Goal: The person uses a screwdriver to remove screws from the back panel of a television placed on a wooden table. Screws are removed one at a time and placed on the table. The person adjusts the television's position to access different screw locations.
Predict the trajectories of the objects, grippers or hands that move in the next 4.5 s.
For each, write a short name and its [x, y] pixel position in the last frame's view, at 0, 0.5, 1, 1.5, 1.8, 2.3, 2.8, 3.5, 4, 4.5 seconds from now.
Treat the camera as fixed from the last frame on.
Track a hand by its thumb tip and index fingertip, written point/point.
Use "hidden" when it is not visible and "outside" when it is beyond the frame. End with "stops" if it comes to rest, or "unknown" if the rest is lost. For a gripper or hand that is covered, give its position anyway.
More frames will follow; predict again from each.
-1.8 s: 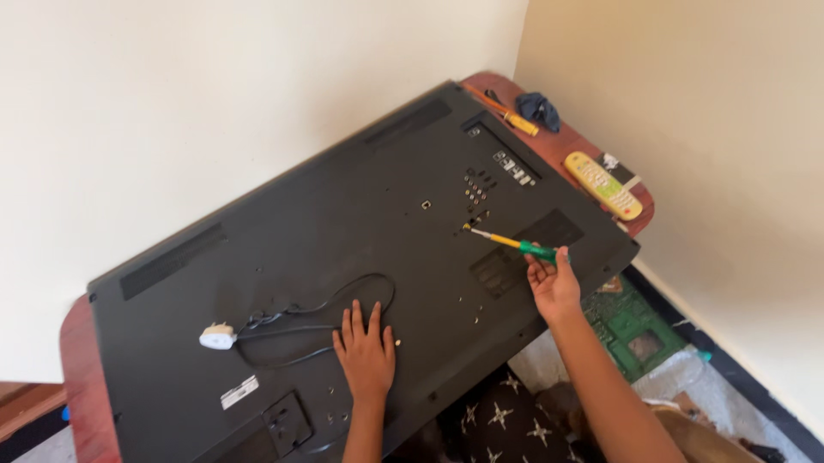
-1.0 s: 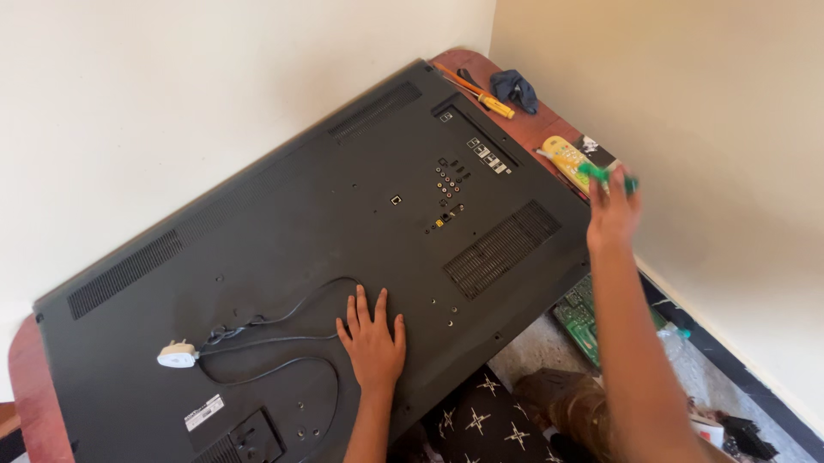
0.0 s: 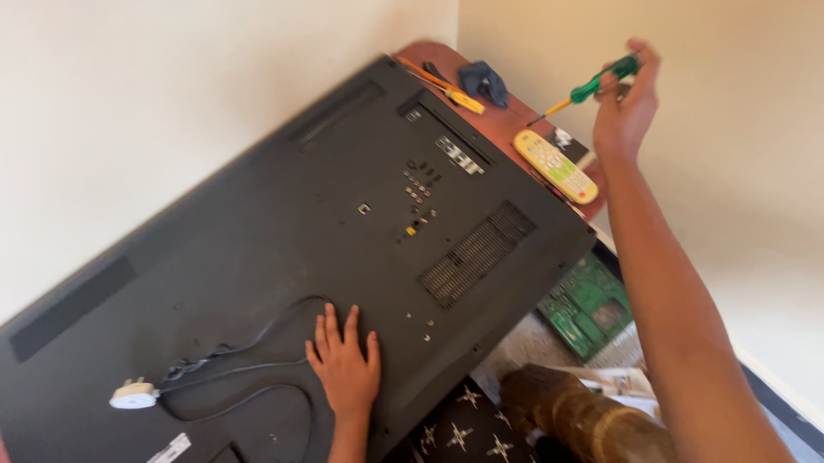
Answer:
green and yellow screwdriver: [583, 91] [623, 127] [613, 148] [539, 183] [502, 174] [385, 192] [312, 194] [341, 218] [291, 222] [14, 233]
black flat-screen television: [283, 289] [283, 289] [283, 289] [283, 289] [283, 289] [283, 289] [305, 265] [317, 254] [336, 238] [330, 224]
left hand: [372, 334]/[351, 308] [369, 330]/[349, 304] [344, 352]/[329, 326] outside outside [131, 408]/[76, 430] [96, 383]/[80, 415] outside outside outside
right hand: [607, 73]/[631, 42] [652, 90]/[676, 63] [642, 136]/[650, 111] [526, 276]/[522, 270] [520, 301]/[516, 298] [401, 170]/[395, 169] [329, 159]/[327, 162] [350, 186]/[345, 162] [292, 190]/[292, 164] [1, 199]/outside

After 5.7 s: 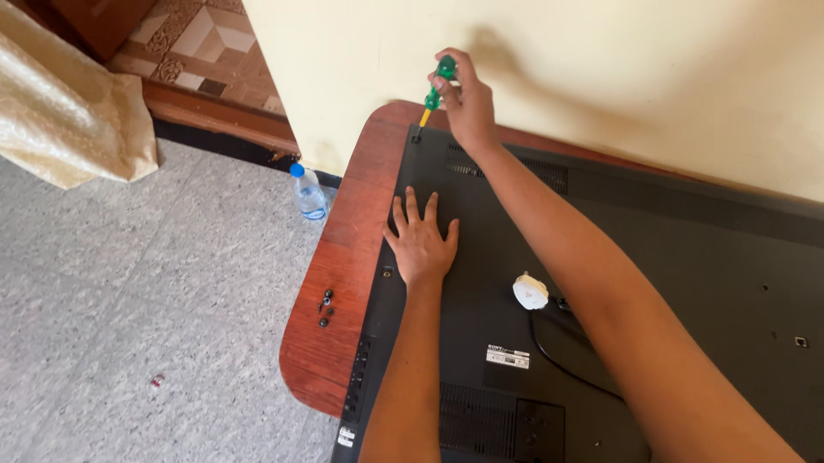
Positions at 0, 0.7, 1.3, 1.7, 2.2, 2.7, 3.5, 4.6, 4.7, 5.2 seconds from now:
right hand: [435, 76]/[440, 55] [427, 84]/[432, 62] [433, 76]/[436, 54] [428, 76]/[431, 55] [427, 76]/[430, 56] [410, 81]/[428, 60] [441, 85]/[435, 86] [441, 92]/[435, 94] [448, 88]/[454, 89] [439, 109]/[439, 103]

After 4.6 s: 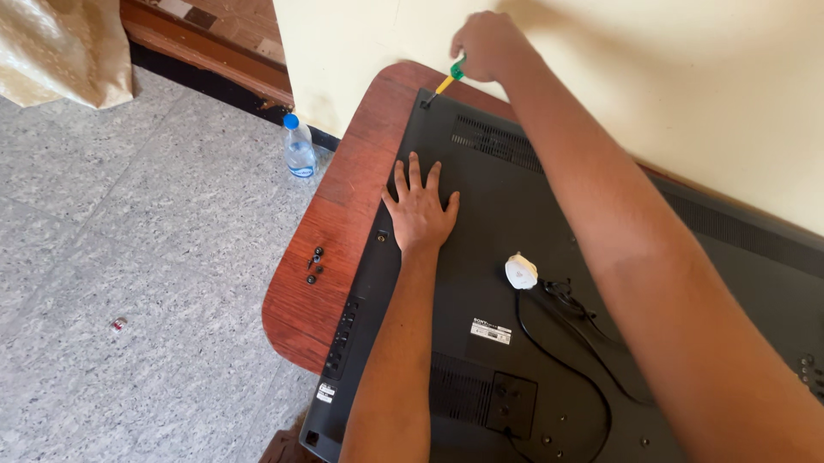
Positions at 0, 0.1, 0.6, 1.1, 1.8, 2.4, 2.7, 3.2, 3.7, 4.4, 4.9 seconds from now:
green and yellow screwdriver: [457, 71] [466, 74] [454, 78] [452, 82] [459, 73] [460, 84] [463, 83] [462, 84] [447, 89] [446, 82] [470, 72]
right hand: [469, 61]/[462, 63] [478, 59]/[483, 61] [465, 79]/[466, 74] [452, 78]/[455, 74] [471, 72]/[468, 55] [473, 88]/[459, 87] [480, 80]/[463, 81] [475, 78]/[464, 76] [456, 88]/[458, 82] [461, 87]/[457, 80] [464, 80]/[463, 76]

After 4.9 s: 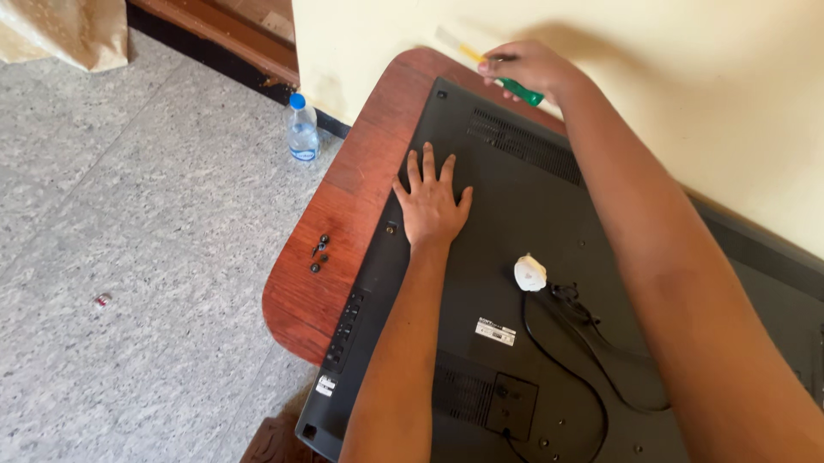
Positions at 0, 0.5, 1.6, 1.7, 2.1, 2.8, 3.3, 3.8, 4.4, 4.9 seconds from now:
green and yellow screwdriver: [492, 68] [510, 54] [477, 66] [474, 66] [473, 66] [473, 69] [469, 68] [473, 63] [469, 72] [470, 63]
right hand: [486, 76]/[484, 72] [512, 60]/[525, 45] [482, 65]/[489, 49] [481, 64]/[488, 49] [479, 66]/[484, 50] [478, 66]/[486, 50] [473, 71]/[479, 53] [489, 67]/[469, 48] [475, 65]/[477, 63] [487, 72]/[465, 57]

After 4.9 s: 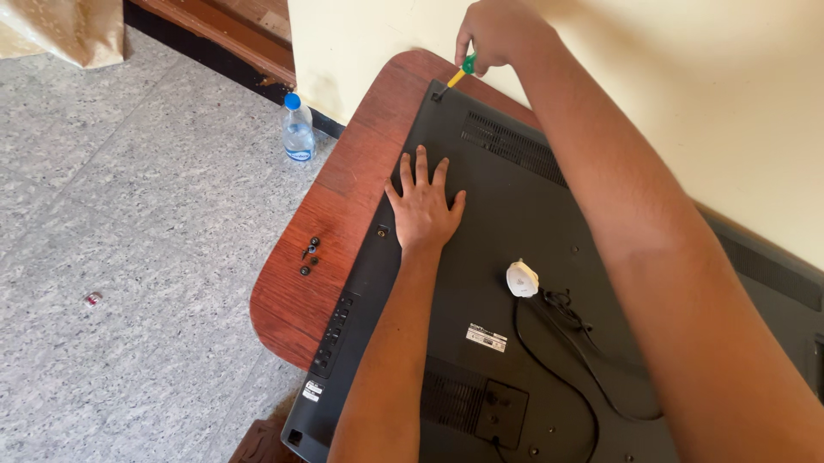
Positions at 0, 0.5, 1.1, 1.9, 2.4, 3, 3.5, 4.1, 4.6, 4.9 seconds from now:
green and yellow screwdriver: [467, 66] [465, 50] [467, 57] [466, 57] [466, 58] [463, 63] [457, 67] [445, 72] [444, 71] [443, 79]
right hand: [484, 76]/[463, 60] [475, 54]/[464, 43] [476, 61]/[465, 48] [474, 62]/[464, 48] [474, 63]/[464, 48] [466, 61]/[474, 46] [457, 60]/[464, 54] [451, 71]/[452, 56] [455, 69]/[448, 63] [455, 69]/[449, 63]

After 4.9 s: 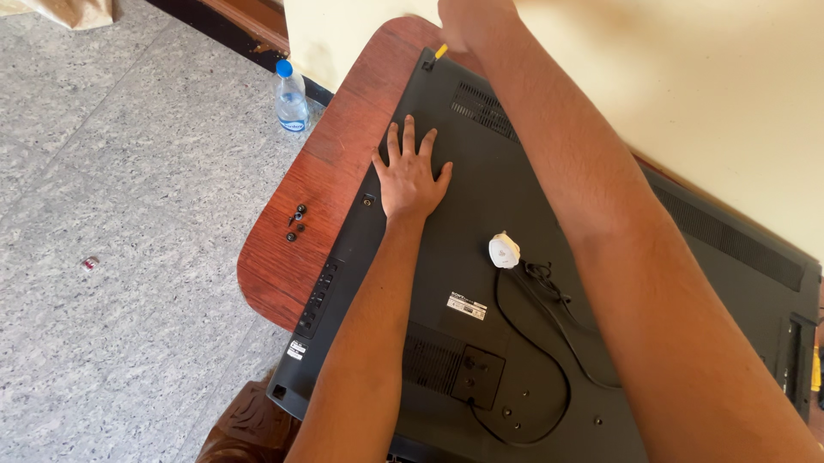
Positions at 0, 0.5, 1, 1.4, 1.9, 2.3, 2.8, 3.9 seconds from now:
green and yellow screwdriver: [444, 49] [448, 44] [464, 39] [767, 98] hidden hidden hidden hidden
left hand: [446, 166]/[429, 129] [444, 167]/[428, 130] [447, 172]/[429, 132] [436, 167]/[422, 132] [341, 259]/[340, 207] [323, 409]/[339, 373] [259, 453]/[279, 420] [299, 373]/[305, 348]
right hand: [458, 39]/[452, 32] [459, 38]/[455, 30] [468, 42]/[468, 23] [760, 126]/[779, 102] outside outside outside outside

